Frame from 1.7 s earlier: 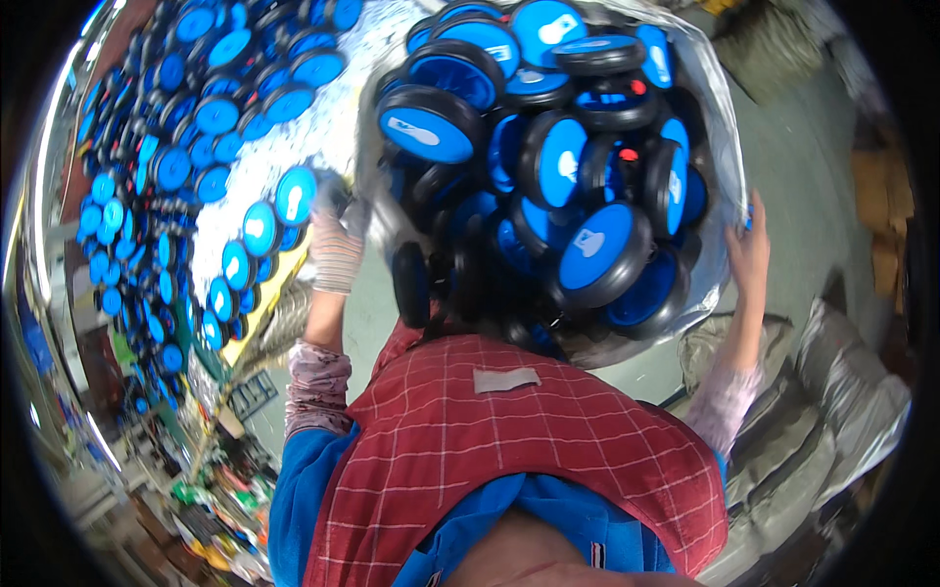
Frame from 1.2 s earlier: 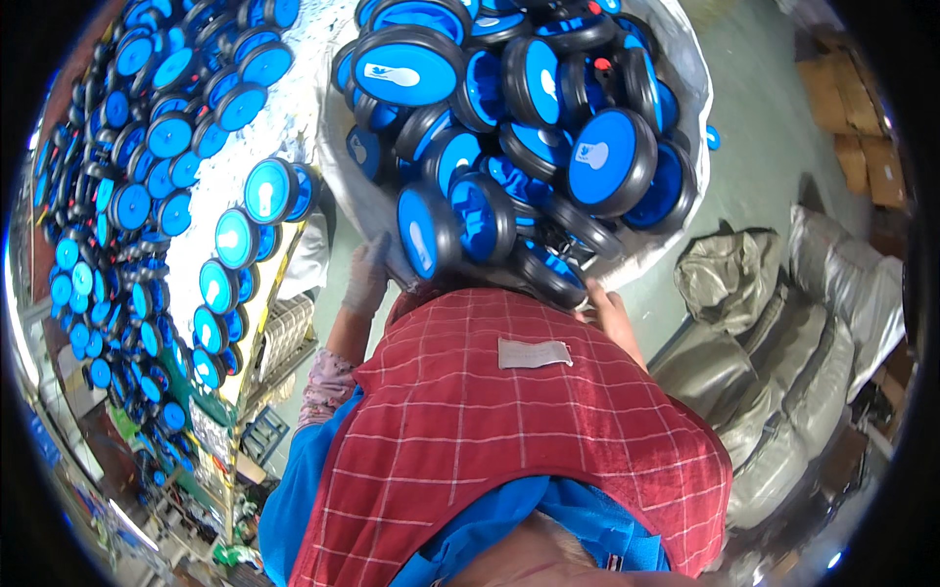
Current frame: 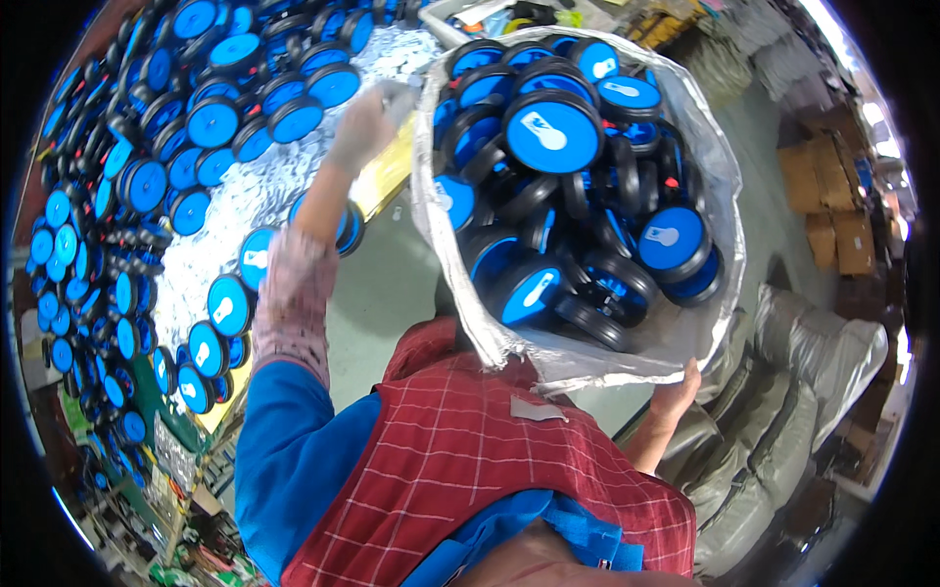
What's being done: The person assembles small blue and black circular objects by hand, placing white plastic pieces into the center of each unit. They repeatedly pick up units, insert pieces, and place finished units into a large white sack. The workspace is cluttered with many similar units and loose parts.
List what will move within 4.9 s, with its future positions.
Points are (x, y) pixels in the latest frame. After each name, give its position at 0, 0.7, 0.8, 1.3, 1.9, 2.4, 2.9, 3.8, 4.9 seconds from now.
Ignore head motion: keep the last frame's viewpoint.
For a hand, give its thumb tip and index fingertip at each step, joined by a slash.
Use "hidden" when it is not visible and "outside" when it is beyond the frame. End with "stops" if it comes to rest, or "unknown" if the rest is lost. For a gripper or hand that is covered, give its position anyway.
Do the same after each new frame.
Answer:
large white sack of wheels: (576, 205) (582, 225) (587, 230) (585, 210) (609, 201) (598, 205) (610, 218) (585, 228) (585, 228)
blue and black wheel unit: (335, 226) (335, 226) (335, 226) (335, 226) (335, 226) (395, 225) hidden hidden hidden
blue and black wheel unit: (260, 258) (260, 258) (260, 258) (260, 258) (268, 251) (298, 209) (413, 81) hidden hidden
pair of blue and black wheel units: (222, 324) (222, 324) (222, 324) (222, 324) (222, 324) (222, 324) (222, 324) (222, 324) (656, 95)
pair of blue and black wheel units: (188, 384) (188, 384) (188, 384) (188, 384) (188, 384) (188, 384) (188, 384) (192, 377) (196, 290)
left hand: (410, 106)/(403, 110) (427, 114)/(423, 109) (434, 78)/(439, 80) (429, 107)/(434, 95) (270, 253)/(287, 231) (309, 189)/(319, 178) (452, 141)/(418, 95) (185, 396)/(189, 406) (168, 317)/(174, 295)
right hand: (693, 360)/(680, 344) (705, 379)/(698, 378) (708, 370)/(702, 369) (730, 350)/(719, 334) (737, 334)/(727, 330) (732, 343)/(718, 337) (721, 331)/(712, 325) (278, 326)/(284, 321) (639, 149)/(662, 117)

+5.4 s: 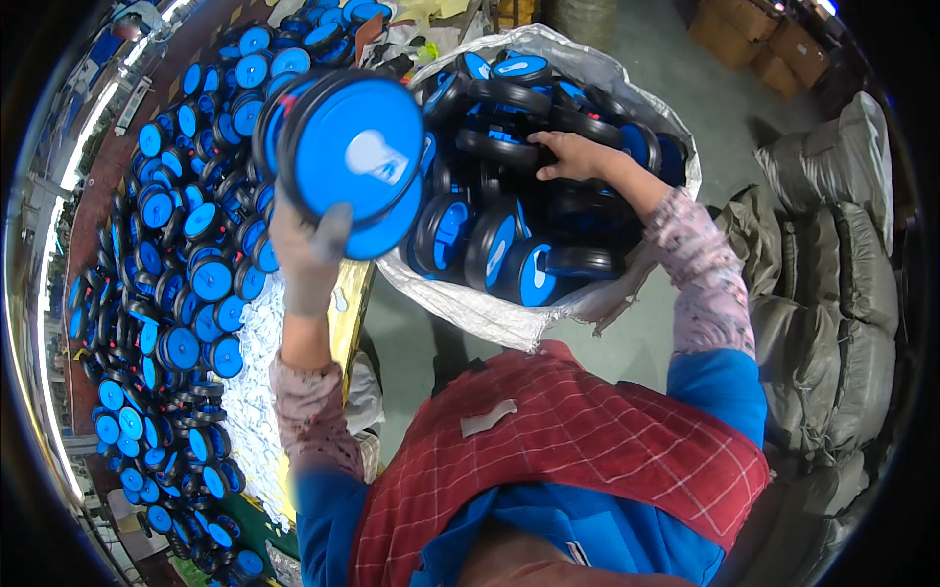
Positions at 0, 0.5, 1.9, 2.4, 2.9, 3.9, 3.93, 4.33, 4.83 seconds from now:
blue and black wheel unit: hidden hidden (478, 377) (446, 368) (535, 0) hidden hidden hidden hidden
pair of blue and black wheel units: (344, 158) (488, 146) hidden hidden hidden hidden hidden hidden hidden
left hand: (334, 211)/(305, 161) (471, 195)/(487, 170) (340, 438)/(339, 433) (356, 417)/(354, 402) (428, 343)/(407, 323) (620, 321)/(610, 314) (626, 301)/(617, 296) (675, 191)/(667, 186) (667, 169)/(650, 166)
right hand: (539, 173)/(527, 138) (598, 231)/(596, 202) (468, 392)/(470, 387) (465, 386)/(467, 376) (581, 13)/outside (703, 165)/(696, 154) (703, 172)/(697, 161) (709, 168)/(703, 165) (695, 172)/(694, 177)

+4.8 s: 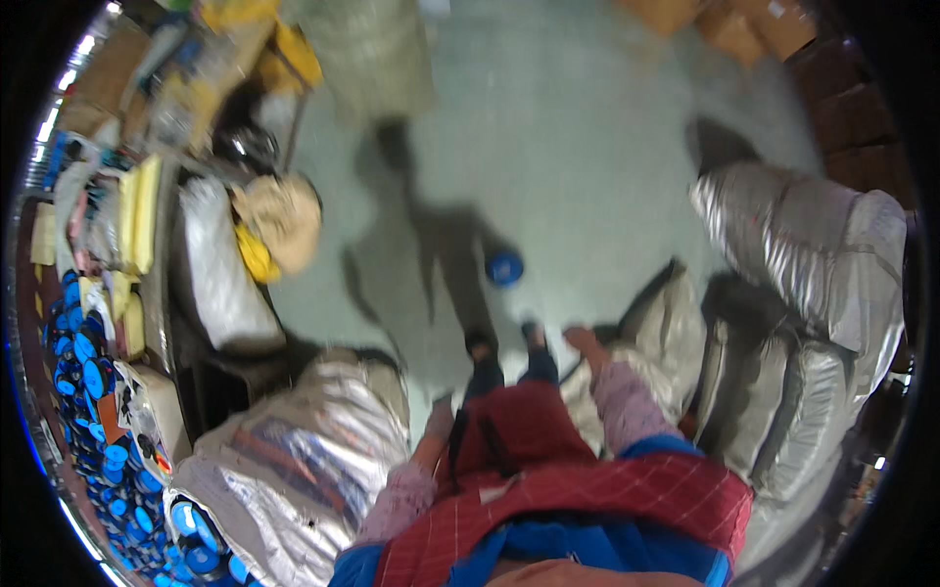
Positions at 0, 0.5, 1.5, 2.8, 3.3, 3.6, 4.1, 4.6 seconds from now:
large white sack of wheels: (294, 477) (294, 477) (294, 477) (275, 483) (286, 489) (291, 486) (363, 461) (446, 419)
blue and black wheel unit: (504, 267) (507, 266) (552, 254) outside stops
left hand: (469, 409)/(451, 389) (514, 416)/(486, 400) (489, 438)/(486, 434) outside outside outside (527, 543)/(519, 539) (685, 306)/(678, 319)
right hand: (560, 330)/(559, 330) (515, 268)/(545, 261) (528, 257)/(533, 244) (272, 545)/(266, 545) (304, 520)/(288, 503) (299, 467)/(291, 458) (340, 326)/(351, 335) (424, 142)/(433, 155)

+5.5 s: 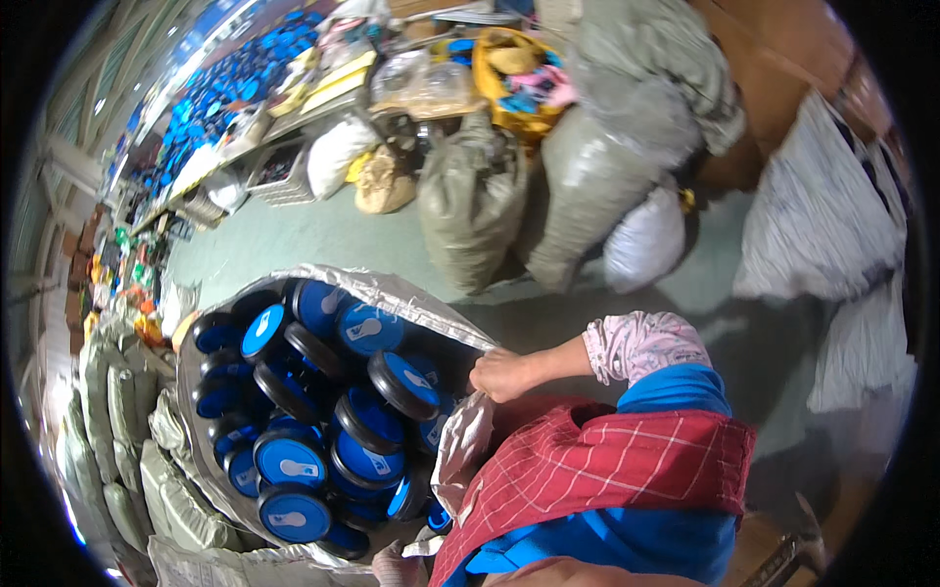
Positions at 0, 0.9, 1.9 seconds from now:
large white sack of wheels: (335, 411) (345, 423) (412, 437)
left hand: (413, 553)/(410, 544) (428, 559)/(419, 557) outside
right hand: (492, 392)/(493, 390) (507, 392)/(508, 384) (615, 435)/(607, 435)

